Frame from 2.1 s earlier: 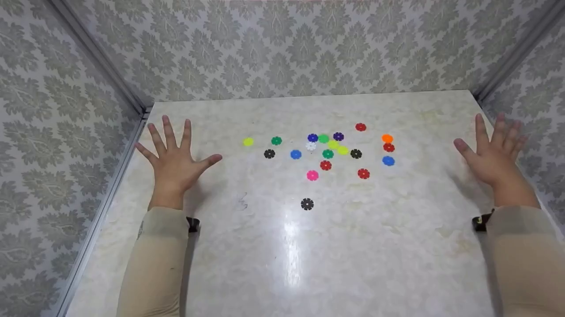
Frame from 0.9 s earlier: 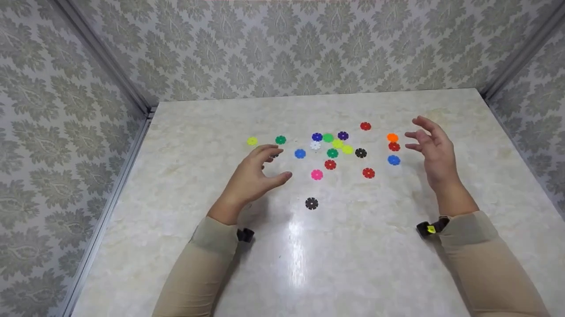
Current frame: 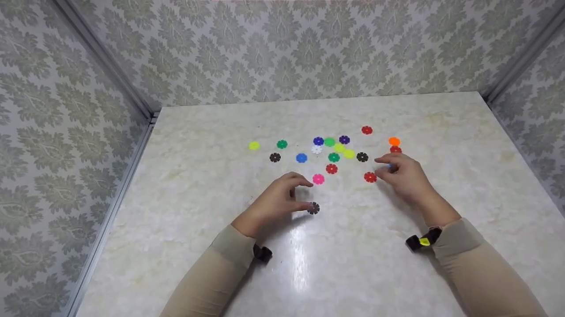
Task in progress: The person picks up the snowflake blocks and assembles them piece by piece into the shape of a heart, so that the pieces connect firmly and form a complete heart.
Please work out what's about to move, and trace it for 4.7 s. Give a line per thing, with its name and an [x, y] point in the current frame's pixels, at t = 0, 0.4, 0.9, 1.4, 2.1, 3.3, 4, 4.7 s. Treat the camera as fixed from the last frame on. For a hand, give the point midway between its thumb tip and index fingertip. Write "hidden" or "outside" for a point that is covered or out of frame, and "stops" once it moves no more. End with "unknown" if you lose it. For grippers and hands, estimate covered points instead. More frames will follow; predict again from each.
dark brown snowflake block: [313, 208] [314, 207] [315, 202] [320, 165] [321, 174] [319, 170] [310, 165] [315, 164]
red snowflake block: [370, 177] [371, 177] [367, 177] [348, 154] [331, 169] [329, 168] [323, 164] [327, 167]
left hand: [308, 195] [311, 205] [312, 202] [317, 168] [321, 172] [319, 171] [313, 163] [312, 163]
right hand: [370, 165] [365, 175] [363, 175] [345, 154] [334, 168] [330, 161] [313, 178] [313, 166]

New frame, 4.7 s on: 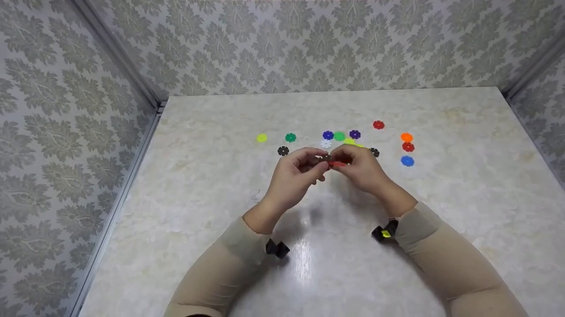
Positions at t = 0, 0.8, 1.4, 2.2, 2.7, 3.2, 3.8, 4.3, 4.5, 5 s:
dark brown snowflake block: [326, 160] [329, 163] [334, 175] [336, 170] [327, 162] [325, 164] hidden hidden hidden hidden
red snowflake block: [338, 164] [343, 171] [346, 176] [348, 168] [335, 157] [329, 155] [327, 153] [327, 157] [328, 159] hidden
pink snowflake block: [331, 165] [336, 152] [337, 161] [333, 158] [318, 157] [314, 164] [309, 161] [309, 164] stops
red snowflake block: [342, 165] [342, 165] [342, 165] [342, 165] [342, 165] [340, 170] [337, 154] [339, 148] [336, 150] [332, 158]
left hand: [323, 159] [324, 158] [328, 169] [329, 166] [321, 165] [324, 160] [323, 157] [325, 158] [325, 160] [327, 163]
right hand: [323, 161] [334, 148] [332, 154] [333, 144] [331, 166] [330, 174] [331, 152] [336, 142] [333, 145] [329, 153]

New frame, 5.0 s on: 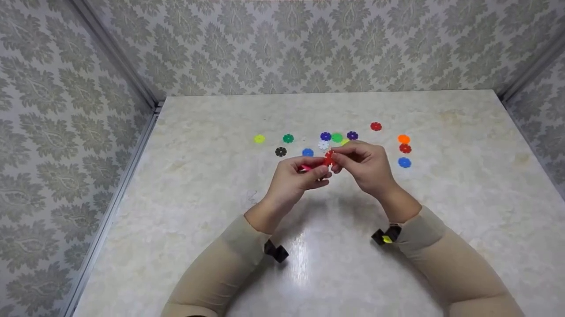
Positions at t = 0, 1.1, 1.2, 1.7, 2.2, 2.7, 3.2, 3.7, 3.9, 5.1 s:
pink snowflake block: [305, 167] hidden hidden hidden hidden hidden hidden [315, 193] [314, 194] hidden
red snowflake block: [329, 158] [321, 158] [322, 160] [319, 168] [321, 173] [326, 177] [330, 177] [327, 174] [327, 175] [311, 169]
blue snowflake block: [404, 162] [404, 162] [404, 162] [400, 162] [345, 175] [337, 181] [337, 180] [335, 176] [335, 177] [325, 172]
left hand: [324, 164] [317, 165] [318, 166] [316, 168] [317, 172] [320, 176] [322, 177] [322, 172] [322, 173] [318, 167]
right hand: [327, 154] [387, 147] [393, 151] [392, 161] [345, 175] [335, 182] [333, 185] [334, 178] [335, 177] [365, 153]

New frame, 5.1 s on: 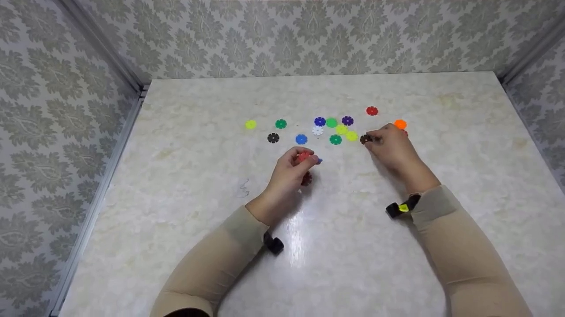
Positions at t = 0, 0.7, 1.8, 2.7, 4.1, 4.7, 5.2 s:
dark brown snowflake block: [306, 179] hidden hidden [319, 178] [328, 171] [325, 160] [328, 165]
pink snowflake block: hidden hidden hidden [310, 183] [326, 182] [327, 171] [331, 175]
red snowflake block: [303, 158] [302, 158] [303, 159] [313, 163] [310, 172] stops
dark brown snowflake block: [365, 139] [333, 158] [323, 165] [328, 154] [311, 150] [299, 148] [302, 152]
red snowflake block: [401, 134] [401, 134] [401, 134] [401, 134] hidden [403, 133] [390, 129]
left hand: [311, 155] [310, 155] [312, 158] [313, 154] [307, 153] [297, 151] [300, 154]
right hand: [360, 139] [331, 154] [322, 166] [327, 150] [395, 126] [401, 134] [386, 127]

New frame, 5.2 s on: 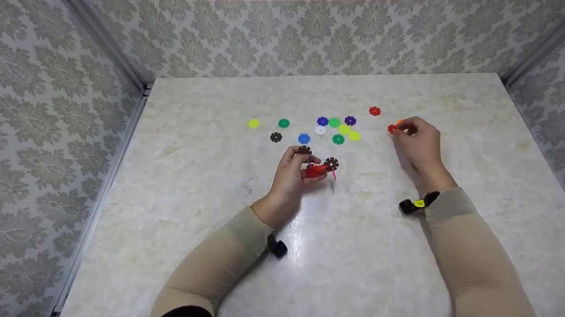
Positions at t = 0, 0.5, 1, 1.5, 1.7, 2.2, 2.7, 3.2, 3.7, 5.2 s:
dark brown snowflake block: [331, 164] [337, 176] [342, 182] [343, 186] [344, 187] [345, 187] [336, 168] [333, 163] [330, 163] [332, 187]
red snowflake block: [322, 168] [327, 178] [331, 184] [333, 188] [333, 189] [335, 188] [326, 171] [324, 168] [322, 168] [323, 186]
pink snowflake block: [334, 174] [337, 187] [340, 193] [341, 197] [341, 199] [343, 198] [337, 179] [336, 173] [335, 173] [330, 199]
red snowflake block: [313, 171] [317, 178] [321, 183] [322, 186] [322, 187] [323, 187] [315, 174] [315, 172] [313, 173] [316, 186]
blue snowflake block: [309, 162] [315, 167] [320, 172] [322, 174] [322, 175] [323, 175] [312, 163] [309, 163] [307, 164] hidden
dark brown snowflake block: [305, 151] [314, 157] [321, 162] [324, 164] [324, 165] [325, 164] [311, 153] [304, 152] [305, 155] hidden
red snowflake block: [393, 129] [359, 135] [336, 152] [332, 157] [332, 159] [331, 160] [316, 143] [307, 144] [305, 146] [321, 155]
orange snowflake block: [400, 122] [400, 122] [400, 122] [400, 122] [400, 122] [400, 122] [400, 122] [401, 126] [400, 130] [339, 146]
left hand: [303, 153] [312, 158] [318, 162] [321, 164] [322, 165] [323, 164] [308, 154] [305, 152] [304, 150] [318, 158]
right hand: [389, 127] [356, 132] [335, 148] [331, 154] [331, 155] [330, 155] [365, 125] [395, 126] [393, 126] [336, 142]

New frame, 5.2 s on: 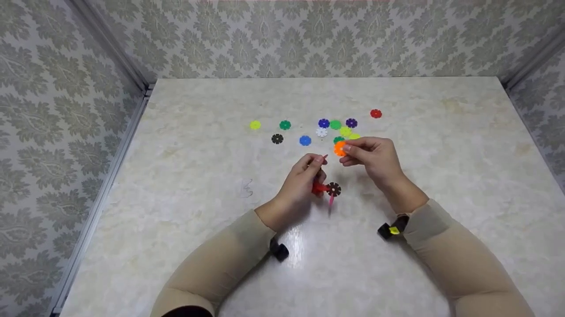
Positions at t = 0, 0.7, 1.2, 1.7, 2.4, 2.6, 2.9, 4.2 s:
dark brown snowflake block: [334, 189] [331, 195] [336, 191] [336, 180] [336, 173] [333, 178] [330, 182] [327, 185]
red snowflake block: [324, 188] [321, 192] [326, 189] [326, 181] [328, 177] [324, 180] [320, 182] [318, 187]
pink snowflake block: [331, 201] [328, 206] [333, 202] [336, 191] [338, 183] [333, 190] [330, 194] [328, 198]
orange snowflake block: [341, 149] [334, 159] [332, 155] [324, 146] [317, 144] [315, 145] [315, 146] [315, 154]
green snowflake block: [339, 139] [339, 139] [339, 139] [339, 139] [339, 143] [337, 146] [339, 147] [323, 146]
left hand: [319, 160] [322, 165] [321, 162] [314, 155] stops
right hand: [337, 144] [331, 154] [328, 149] [348, 119] [333, 143] [333, 147] [331, 146] [322, 142]

